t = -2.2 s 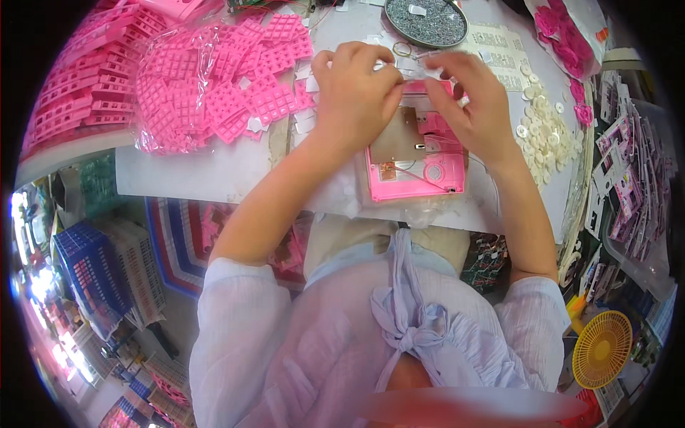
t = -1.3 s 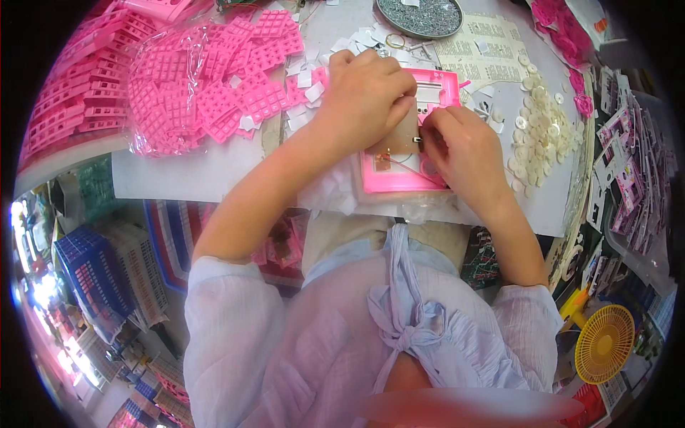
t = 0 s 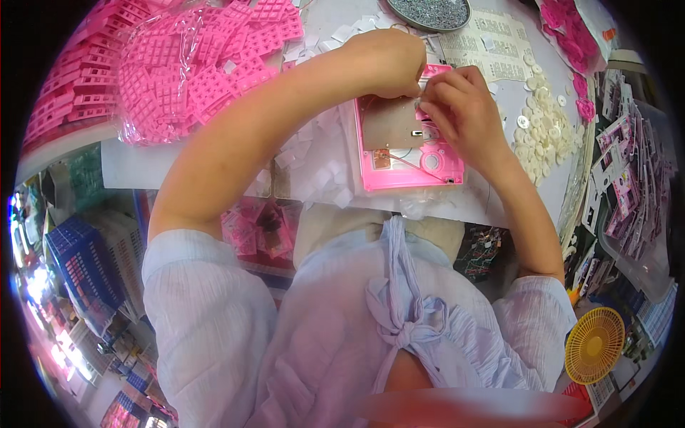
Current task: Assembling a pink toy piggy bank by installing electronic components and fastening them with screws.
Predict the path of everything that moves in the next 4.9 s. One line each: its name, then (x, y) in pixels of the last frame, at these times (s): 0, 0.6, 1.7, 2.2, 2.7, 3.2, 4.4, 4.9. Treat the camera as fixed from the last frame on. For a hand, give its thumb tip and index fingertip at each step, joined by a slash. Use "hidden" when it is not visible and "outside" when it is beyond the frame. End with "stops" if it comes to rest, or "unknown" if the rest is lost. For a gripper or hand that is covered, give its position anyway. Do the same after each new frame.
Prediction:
black plastic motor mechanism: hidden hidden hidden hidden hidden outside (406, 93) (407, 93)
left hand: (410, 92)/(400, 82) (410, 91)/(401, 85) (357, 45)/(338, 50) (387, 82)/(385, 77) (392, 101)/(394, 98) (372, 104)/(373, 99) (385, 81)/(383, 73) (383, 75)/(384, 66)
right hand: (429, 109)/(429, 99) (438, 124)/(427, 109) (441, 132)/(427, 112) (403, 74)/(404, 67) (471, 33)/(472, 15) outside (428, 113)/(414, 73) (425, 113)/(412, 70)

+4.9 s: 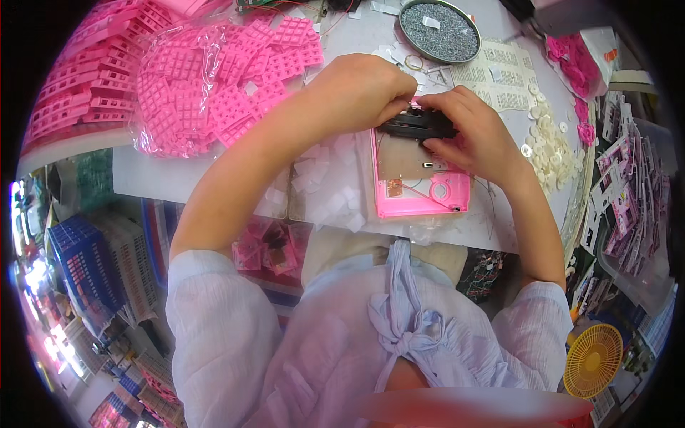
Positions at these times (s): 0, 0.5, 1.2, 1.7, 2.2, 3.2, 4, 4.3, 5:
black plastic motor mechanism: (418, 124) (417, 147) (406, 159) (417, 150) (417, 150) (417, 148) (413, 148) (408, 149) (417, 109)
gray electric screwdriver: (567, 15) (567, 15) (567, 15) (567, 15) (581, 54) (588, 175) (561, 173) (539, 168) hidden
left hand: (397, 106)/(398, 97) (395, 134)/(391, 127) (396, 139)/(391, 134) (432, 82)/(420, 78) (428, 28)/(429, 28) (410, 162)/(409, 131) (404, 169)/(400, 141) (400, 168)/(398, 139) (399, 151)/(390, 107)
right hand: (435, 143)/(425, 103) (433, 164)/(419, 130) (431, 171)/(418, 148) (514, 113)/(521, 79) unknown

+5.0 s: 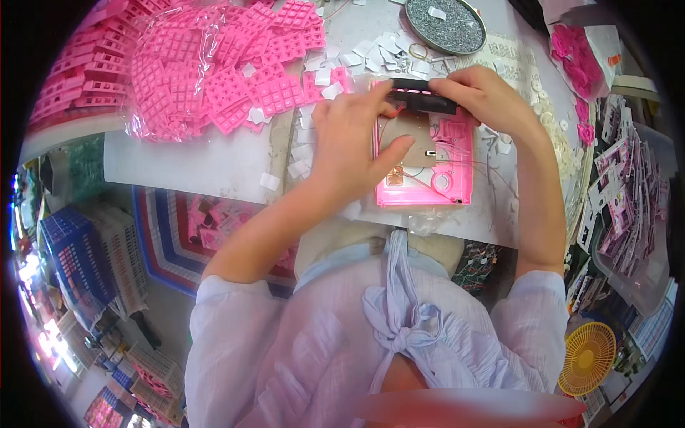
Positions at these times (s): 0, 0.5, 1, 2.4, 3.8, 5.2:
gray electric screwdriver: hidden hidden (607, 112) (624, 170) (591, 84) (576, 77)
left hand: (401, 139)/(393, 94) (406, 143)/(400, 97) (416, 75)/(406, 60) (443, 151)/(443, 143) (439, 115)/(435, 83) (438, 119)/(427, 98)
right hand: (434, 87)/(450, 98) (452, 119)/(425, 85) (448, 113)/(430, 81) (590, 177)/(592, 129) (539, 59)/(528, 29) (510, 56)/(512, 40)

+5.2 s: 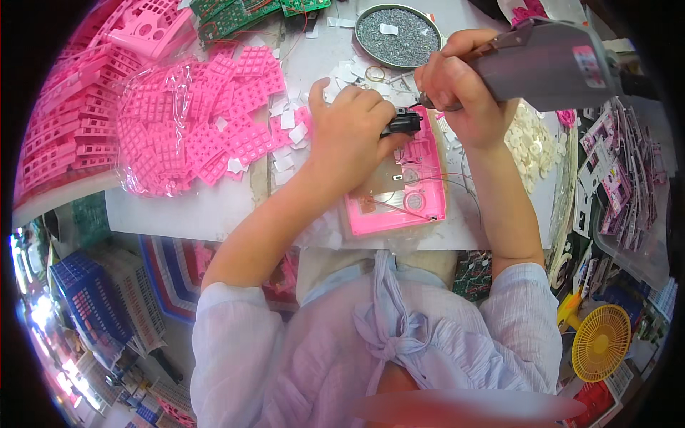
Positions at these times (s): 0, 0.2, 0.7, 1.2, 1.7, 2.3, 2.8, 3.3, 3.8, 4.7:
pink toy panel with circuit board and wires: (395, 173) (395, 173) (397, 172) (215, 296) hidden hidden hidden hidden hidden hidden
black plastic motor mechanism: (394, 123) (393, 125) (384, 121) (197, 279) hidden hidden hidden hidden hidden hidden
gray electric screwdriver: (532, 66) (514, 66) (550, 5) stops
left hand: (403, 140)/(388, 121) (401, 139)/(388, 121) (379, 134)/(382, 106) (204, 295)/(192, 265) (466, 183)/(475, 176) (525, 103)/(532, 95) (397, 193)/(396, 169) (398, 208)/(408, 178) (349, 172)/(352, 133) (153, 39)/(156, 43)
right hand: (451, 66)/(450, 48) (422, 68)/(426, 59) (441, 29)/outside (543, 54)/(545, 46) (520, 137)/(515, 113) (450, 163)/(453, 144) (418, 188)/(428, 156) (423, 170)/(428, 163) (435, 164)/(435, 148) (448, 188)/(448, 183)

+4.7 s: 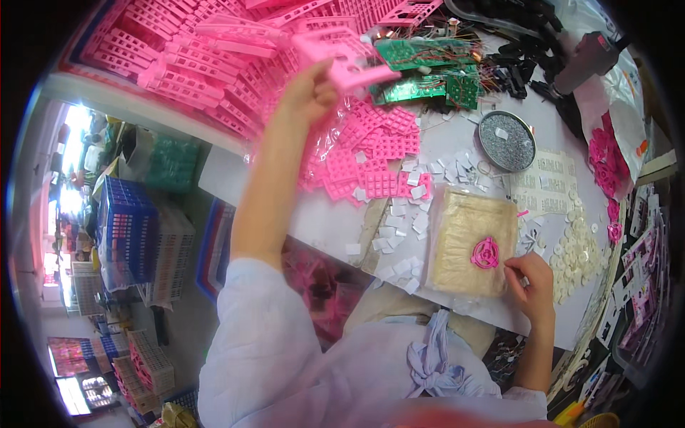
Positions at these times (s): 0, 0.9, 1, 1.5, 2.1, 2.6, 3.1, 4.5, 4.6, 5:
pink toy panel with empty keypad holes: (345, 59) (479, 242) (482, 245) (491, 245) (529, 215) (483, 228) (514, 269) (485, 232) (482, 232) (474, 229)
printed Hello Kitty faceplate card: hidden hidden hidden hidden hidden (643, 265) (545, 324) (465, 241) stops
left hand: (328, 58)/(329, 62) (435, 217)/(446, 195) (444, 227)/(455, 205) (466, 237)/(472, 214) (471, 211)/(473, 178) (469, 224)/(466, 178) (486, 211)/(509, 224) (458, 255)/(435, 181) (457, 257)/(433, 183) (420, 180)/(427, 178)
right hand: (509, 271)/(511, 267) (513, 246)/(517, 239) (513, 249)/(519, 241) (523, 262)/(532, 231) (484, 296)/(501, 262) (627, 280)/(632, 285) (575, 324)/(563, 295) (483, 271)/(500, 228) (481, 273)/(496, 226) (491, 259)/(493, 212)

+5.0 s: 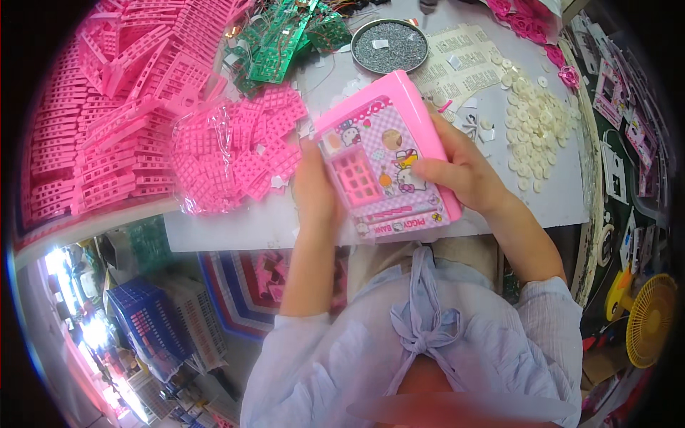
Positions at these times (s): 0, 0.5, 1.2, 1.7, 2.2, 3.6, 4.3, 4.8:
pink toy panel with empty keypad holes: (387, 153) (373, 144) (355, 141) (356, 151) (362, 145) (405, 165) stops
printed Hello Kitty faceplate card: (383, 169) (372, 163) (344, 164) (344, 173) (362, 160) hidden hidden hidden
small white plastic disc: hidden hidden hidden hidden hidden hidden (511, 103) (449, 157)
left hand: (308, 140)/(323, 132) (295, 143)/(315, 128) (270, 143)/(297, 116) (274, 148)/(294, 122) (288, 151)/(304, 139) (377, 225)/(393, 204) (409, 221)/(413, 182) (439, 180)/(437, 178)
right hand: (413, 176)/(397, 125) (434, 210)/(418, 153) (421, 224)/(402, 156) (420, 225)/(410, 165) (411, 186)/(413, 161) (446, 173)/(430, 141) (511, 103)/(516, 98) (455, 149)/(449, 141)

